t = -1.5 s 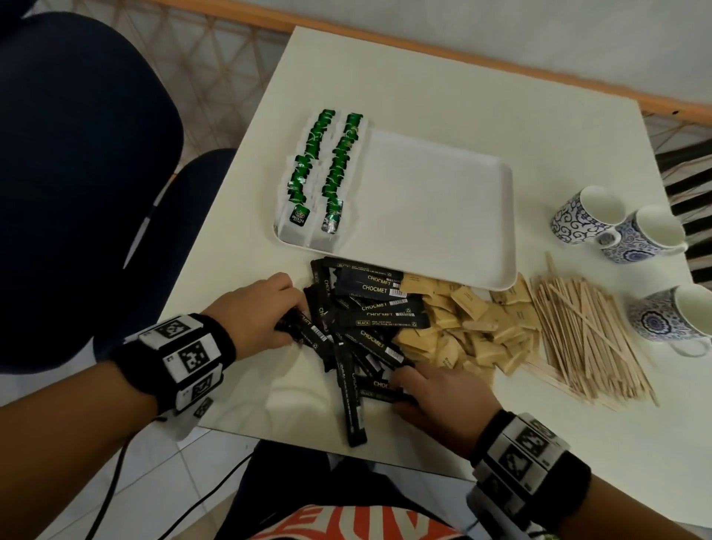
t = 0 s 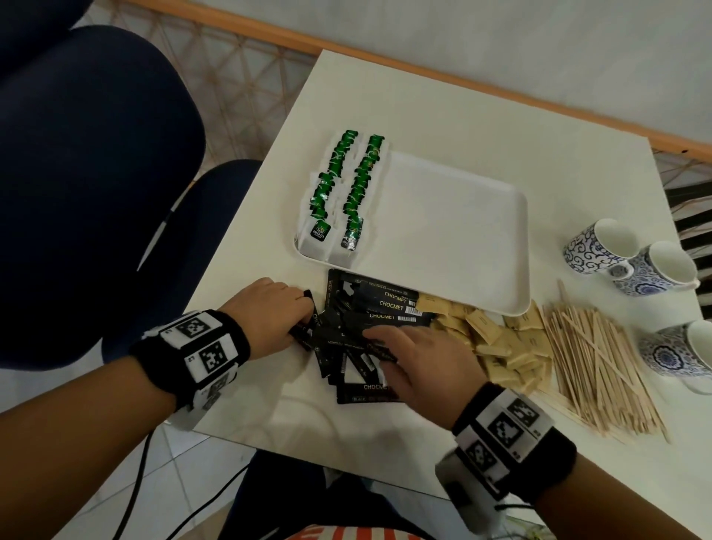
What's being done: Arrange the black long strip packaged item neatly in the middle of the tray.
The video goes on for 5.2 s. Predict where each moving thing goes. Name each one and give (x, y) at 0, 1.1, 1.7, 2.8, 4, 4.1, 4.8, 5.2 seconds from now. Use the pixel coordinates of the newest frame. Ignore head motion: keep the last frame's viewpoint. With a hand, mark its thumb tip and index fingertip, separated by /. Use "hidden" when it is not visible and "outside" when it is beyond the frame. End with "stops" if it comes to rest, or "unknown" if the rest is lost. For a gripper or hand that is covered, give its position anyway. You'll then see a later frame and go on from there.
bunch of black coffee sachets: (309, 330) (330, 260) (322, 227) (356, 207) (271, 218) (270, 214) (336, 232) (338, 219)
black coffee sachet: hidden hidden hidden hidden (318, 277) (321, 273) (390, 204) (395, 185)
left hand: (301, 325)/(309, 316) (338, 279)/(340, 276) (335, 250)/(352, 242) (377, 187)/(386, 195) (290, 183)/(274, 181) (293, 184)/(274, 184) (368, 208)/(368, 214) (383, 195)/(363, 212)
right hand: (383, 365)/(367, 335) (376, 320)/(370, 287) (382, 293)/(385, 278) (350, 254)/(356, 211) (321, 296)/(336, 288) (324, 292)/(334, 288) (370, 221)/(362, 228) (396, 215)/(381, 196)

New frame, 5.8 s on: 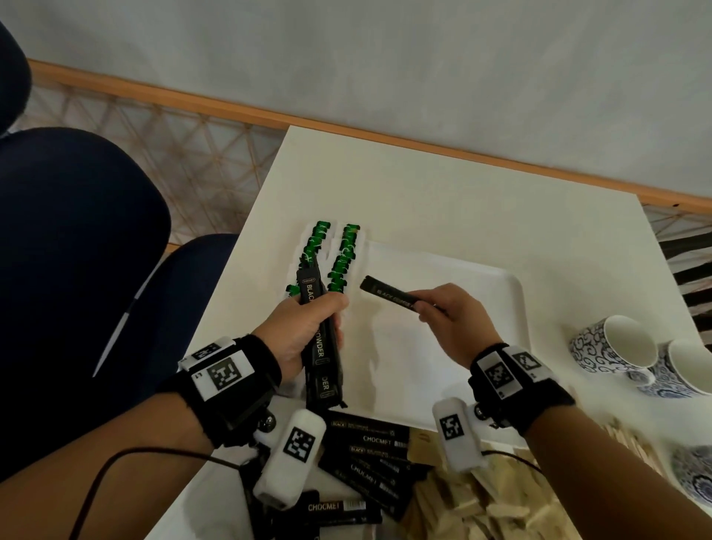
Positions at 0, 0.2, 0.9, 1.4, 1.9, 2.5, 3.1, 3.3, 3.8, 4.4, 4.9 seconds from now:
bunch of black coffee sachets: (319, 336) (323, 320) (337, 287) (347, 285) (354, 292) (348, 298) (347, 299) (347, 300) (343, 291) (340, 291) (345, 292)
black coffee sachet: (394, 295) (401, 265) (391, 237) (396, 240) stops
black coffee sachet: hidden hidden (353, 277) (366, 277) (381, 276) (401, 261) (405, 269) (407, 275) (408, 263) (393, 257) (394, 250)
black coffee sachet: hidden hidden hidden hidden hidden hidden hidden hidden hidden (367, 289) (380, 283)
left hand: (349, 300)/(342, 313) (342, 282)/(340, 294) (356, 254)/(355, 254) (365, 253)/(364, 254) (373, 255)/(373, 257) (367, 269)/(364, 260) (374, 282)/(371, 271) (371, 279)/(367, 268) (360, 261)/(358, 252) (355, 259)/(356, 245) (360, 262)/(358, 249)
right hand: (418, 304)/(402, 297) (424, 273)/(414, 269) (409, 245)/(406, 244) (413, 240)/(412, 236) (382, 288)/(378, 281) (406, 278)/(401, 271) (440, 254)/(441, 252) (443, 272)/(436, 258) (431, 267)/(426, 268) (412, 256)/(410, 256) (380, 278)/(380, 279)

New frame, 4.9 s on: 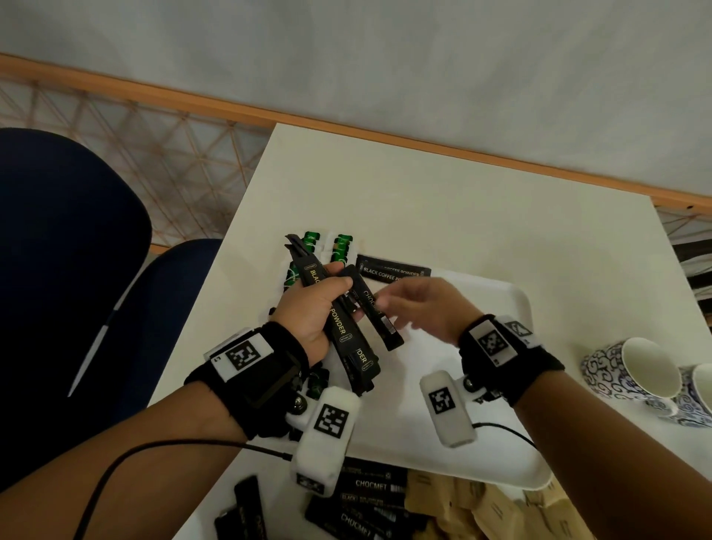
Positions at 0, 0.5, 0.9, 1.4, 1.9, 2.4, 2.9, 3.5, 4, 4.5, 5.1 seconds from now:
bunch of black coffee sachets: (335, 317) (334, 321) (329, 319) (329, 316) (338, 316) (343, 333) (332, 327) (327, 326) (330, 321) (332, 314) (326, 293)
black coffee sachet: (374, 308) (385, 297) (392, 290) (384, 281) hidden hidden hidden (387, 281) stops
black coffee sachet: hidden hidden hidden (319, 267) (344, 267) (363, 283) (377, 292) (392, 292) (381, 289) stops
black coffee sachet: hidden hidden hidden hidden hidden hidden hidden hidden (351, 330) (356, 326) (363, 294)
left hand: (352, 282)/(349, 268) (353, 288)/(342, 278) (343, 279)/(337, 275) (342, 277)/(343, 263) (364, 281)/(362, 278) (372, 294)/(372, 289) (350, 277)/(353, 274) (339, 270)/(338, 274) (332, 259)/(330, 276) (328, 251)/(327, 271) (330, 245)/(349, 260)
right hand: (374, 301)/(373, 302) (388, 303)/(379, 276) (408, 292)/(399, 286) (397, 279)/(392, 272) (374, 260)/(369, 267) (359, 280)/(355, 274) (378, 297)/(364, 270) (410, 294)/(401, 286) (395, 285)/(391, 280) (365, 288)/(368, 289) (351, 329)/(351, 327)

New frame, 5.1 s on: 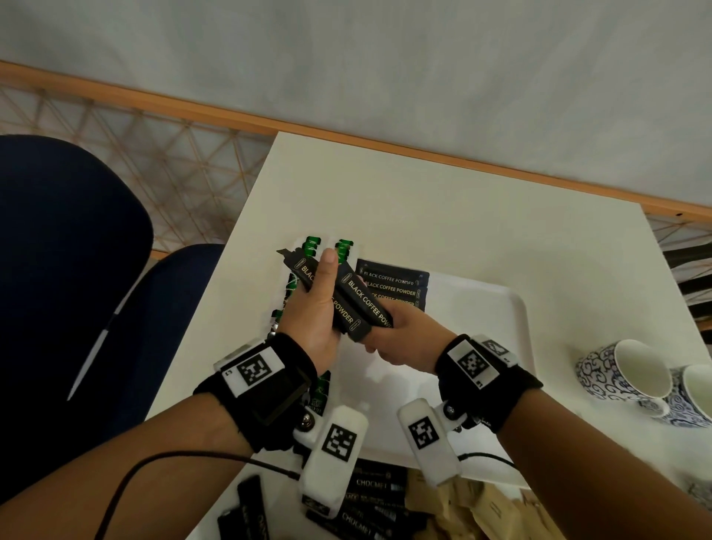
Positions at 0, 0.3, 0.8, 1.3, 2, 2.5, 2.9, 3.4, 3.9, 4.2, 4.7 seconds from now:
bunch of black coffee sachets: (328, 295) (332, 290) (338, 311) (321, 302) (327, 303) (328, 307) (324, 306) (315, 303) (317, 303) (319, 305) (323, 303)
black coffee sachet: (365, 295) (370, 295) (382, 292) (385, 302) stops
black coffee sachet: hidden hidden hidden (362, 313) (374, 317) (390, 301) (391, 300) (390, 315) (382, 310) stops
black coffee sachet: hidden hidden hidden hidden hidden hidden hidden (335, 328) (355, 316) (369, 303) (376, 296)
left hand: (333, 248)/(350, 264) (368, 280)/(372, 280) (357, 294)/(356, 285) (336, 273)/(337, 278) (350, 278)/(347, 278) (354, 294)/(348, 290) (351, 286)/(348, 283) (337, 273)/(335, 281) (333, 288)/(339, 283) (341, 292)/(344, 284) (339, 281)/(341, 282)
right hand: (352, 330)/(352, 328) (358, 327)/(359, 327) (395, 304)/(388, 305) (399, 301)/(393, 297) (372, 301)/(373, 308) (392, 311)/(388, 299) (395, 306)/(391, 296) (405, 312)/(394, 308) (392, 306)/(386, 301) (391, 287)/(386, 294) (393, 298)/(385, 300)

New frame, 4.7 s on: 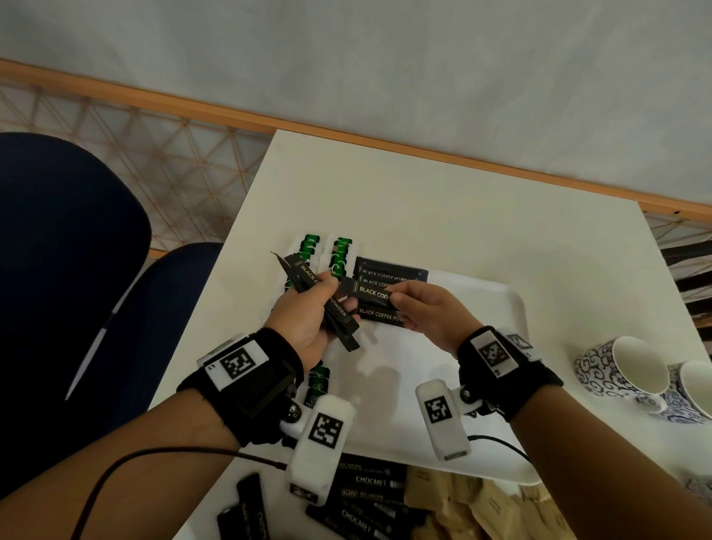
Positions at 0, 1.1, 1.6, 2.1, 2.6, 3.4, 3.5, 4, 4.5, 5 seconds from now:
bunch of black coffee sachets: (323, 301) (314, 297) (342, 314) (315, 293) (305, 294) hidden hidden hidden hidden hidden
black coffee sachet: (375, 294) (382, 318) stops
black coffee sachet: hidden (326, 278) (357, 290) (383, 334) (383, 331) stops
black coffee sachet: hidden hidden hidden (330, 307) (346, 301) (374, 293) (387, 303) (403, 293) (389, 323) (377, 330)
black coffee sachet: hidden hidden hidden hidden hidden (320, 296) (313, 294) (341, 321) (320, 298) (330, 282)
left hand: (339, 279)/(340, 280) (332, 284)/(336, 279) (359, 291)/(369, 289) (324, 277)/(337, 267) (330, 285)/(337, 272) (333, 278)/(346, 278) (327, 276)/(338, 275) (381, 331)/(366, 316) (331, 280)/(341, 283) (329, 280)/(342, 271)
right hand: (392, 295)/(384, 298) (386, 312)/(385, 309) (373, 297)/(364, 289) (398, 332)/(391, 329) (393, 319)/(391, 314) (394, 303)/(384, 299) (403, 309)/(393, 304) (385, 318)/(381, 290) (418, 329)/(412, 322) (400, 329)/(400, 328)

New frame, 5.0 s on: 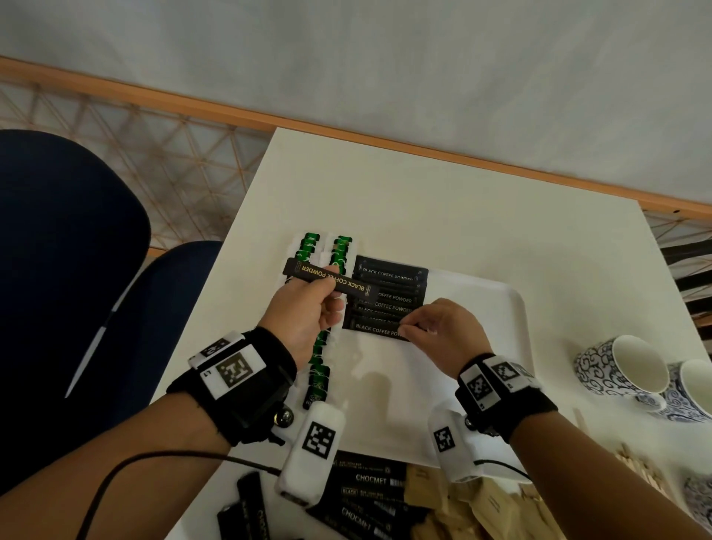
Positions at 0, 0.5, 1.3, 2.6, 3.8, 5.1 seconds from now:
black coffee sachet: (377, 328) (389, 336) stops
black coffee sachet: (330, 281) (356, 299) (382, 321) (397, 346) (379, 390) (379, 390)
loose bunch of black coffee sachets: hidden hidden hidden hidden outside (318, 537)
left hand: (329, 278)/(343, 269) (357, 302)/(368, 296) (373, 321)/(384, 314) (403, 353)/(399, 338) outside outside/(234, 509)
right hand: (400, 327)/(401, 326) (389, 298)/(383, 284) (414, 322)/(408, 317) (428, 330)/(423, 291) outside outside/(350, 457)

